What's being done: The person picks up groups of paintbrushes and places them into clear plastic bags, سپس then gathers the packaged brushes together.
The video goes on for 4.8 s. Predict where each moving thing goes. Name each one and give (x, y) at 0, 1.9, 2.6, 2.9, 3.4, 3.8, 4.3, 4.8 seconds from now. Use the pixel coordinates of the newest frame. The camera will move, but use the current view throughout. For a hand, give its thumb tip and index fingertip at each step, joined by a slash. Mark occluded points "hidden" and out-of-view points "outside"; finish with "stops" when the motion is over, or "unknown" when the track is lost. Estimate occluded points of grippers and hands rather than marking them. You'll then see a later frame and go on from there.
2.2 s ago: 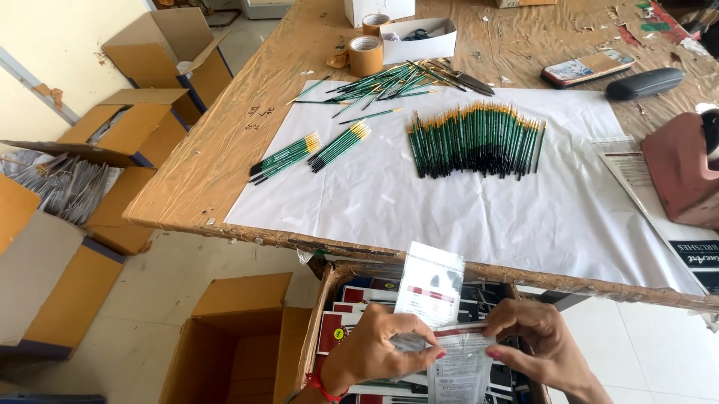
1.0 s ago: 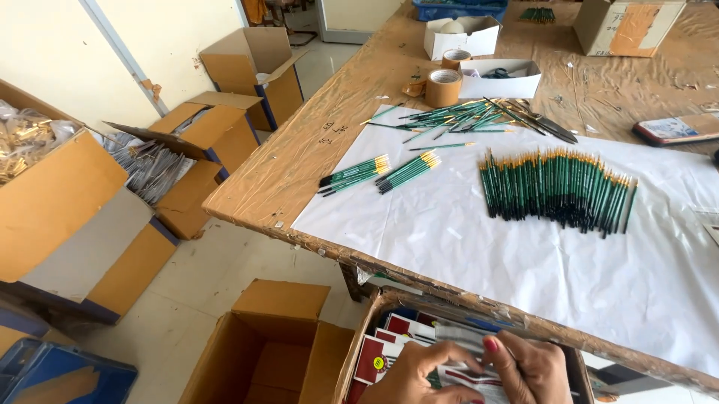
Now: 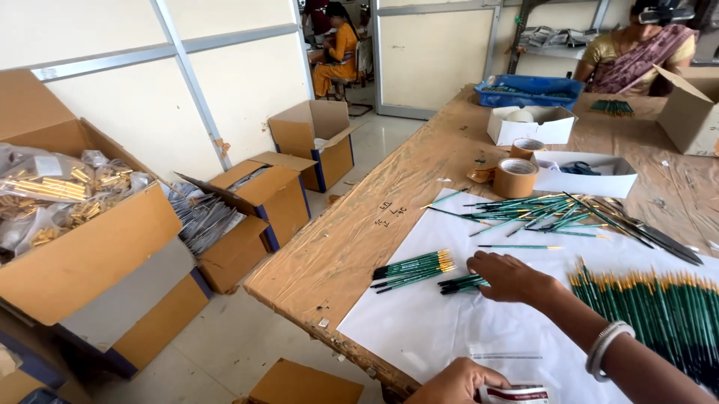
clear plastic brush bag with printed card: (513, 391) outside outside outside outside outside outside outside
left hand: outside/(512, 397) outside outside outside outside outside outside outside
right hand: (484, 288)/(473, 271) outside outside outside outside outside outside outside

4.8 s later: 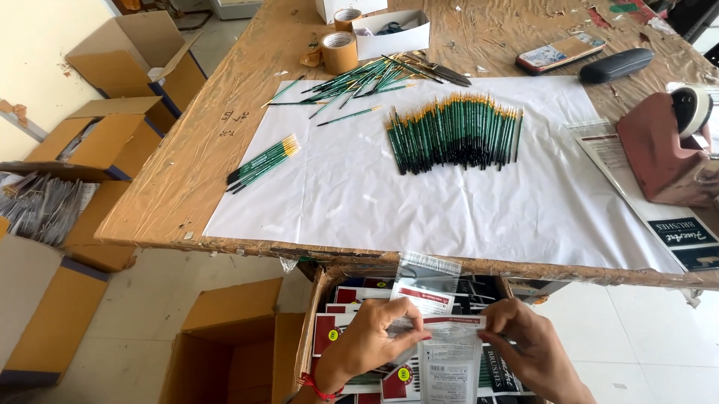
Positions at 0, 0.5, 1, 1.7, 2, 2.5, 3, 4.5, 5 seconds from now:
clear plastic brush bag with printed card: (452, 361) (467, 337) (453, 351) (433, 372) stops
clear plastic brush bag with printed card: (425, 296) (331, 281) (428, 331) (393, 289) (371, 265) (345, 267) (330, 258) (438, 307) (457, 347)
small set of green paintbrushes: (263, 163) (263, 163) (263, 163) (263, 163) (263, 163) (244, 183) (237, 162) hidden hidden
left hand: (429, 340)/(418, 329) (353, 294)/(337, 263) (423, 322)/(423, 291) (387, 284)/(386, 277) (352, 235)/(351, 230) (339, 254)/(340, 243) (329, 249)/(329, 241) (427, 322)/(413, 318) (432, 359)/(423, 319)
right hand: (485, 335)/(496, 329) (473, 368)/(466, 320) (436, 355)/(440, 337) (421, 322)/(420, 312) (432, 301)/(436, 291) (265, 196)/(251, 168) (255, 171)/(259, 163) (467, 321)/(473, 263) (457, 392)/(454, 375)

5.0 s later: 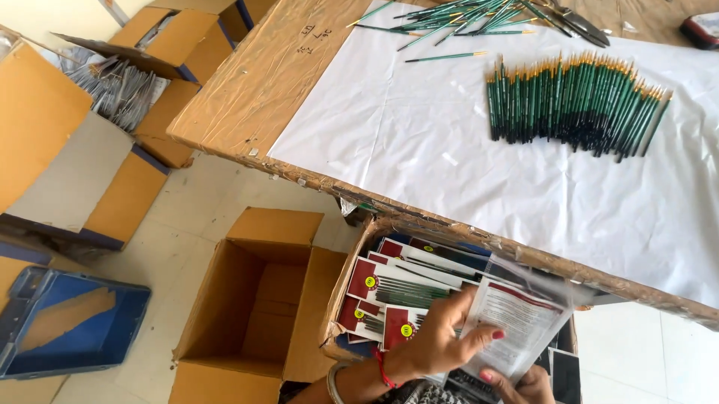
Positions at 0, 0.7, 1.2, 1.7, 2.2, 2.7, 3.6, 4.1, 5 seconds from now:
clear plastic brush bag with printed card: (508, 331) (522, 361) (534, 361) (514, 366) (514, 373) (500, 356) hidden hidden hidden
large handful of green paintbrushes: hidden hidden hidden hidden hidden hidden (625, 127) (617, 149) (536, 164)
left hand: (494, 341)/(492, 297) (525, 321)/(538, 317) (522, 344)/(540, 330) (513, 327)/(523, 320) (480, 337)/(497, 343) (462, 313)/(466, 317) (487, 105)/(484, 104) (483, 86)/(478, 90) (490, 67)/(511, 76)
right hand: (487, 371)/(486, 353) (536, 325)/(539, 301) (712, 371)/(693, 367) (562, 349)/(563, 349) (572, 364)/(559, 366) (499, 371)/(499, 347) (674, 125)/(679, 119) (606, 120)/(642, 119) (511, 181)/(503, 179)

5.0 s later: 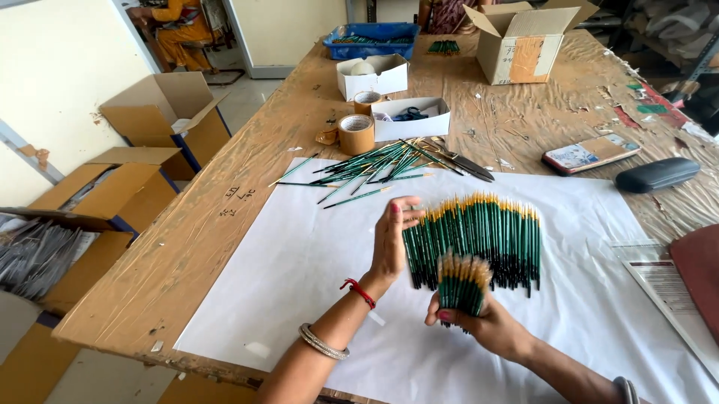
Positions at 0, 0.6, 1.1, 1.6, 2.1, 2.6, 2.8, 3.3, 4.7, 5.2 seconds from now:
large handful of green paintbrushes: (462, 290) (463, 268) (465, 271) (466, 271) (470, 279) (471, 275) (471, 274) (464, 274) (445, 301) (462, 273)
single green paintbrush: hidden hidden hidden hidden hidden hidden hidden (410, 235) (376, 197) hidden
left hand: (393, 207)/(418, 206) (472, 290)/(476, 284) (477, 299)/(478, 288) (476, 297)/(475, 289) (453, 272)/(453, 261) (453, 273)/(450, 268) (454, 272)/(452, 267) (418, 234)/(429, 236) (352, 199)/(362, 190) (450, 257)/(464, 262)
right hand: (441, 313)/(432, 312) (451, 303)/(446, 294) (449, 305)/(444, 296) (447, 307)/(443, 297) (445, 313)/(439, 300) (446, 311)/(441, 300) (445, 310)/(440, 301) (444, 309)/(435, 298) (429, 333)/(419, 338) (440, 299)/(429, 299)

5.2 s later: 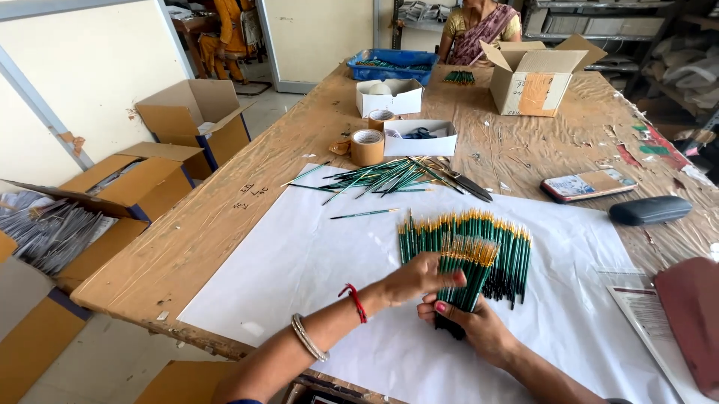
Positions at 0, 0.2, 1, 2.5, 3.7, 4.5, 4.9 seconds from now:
left hand: (452, 264)/(466, 272) (467, 301)/(467, 299) (461, 296)/(468, 293) (445, 256)/(457, 246) (474, 304)/(478, 296) (471, 302)/(475, 293) (472, 302)/(484, 288)

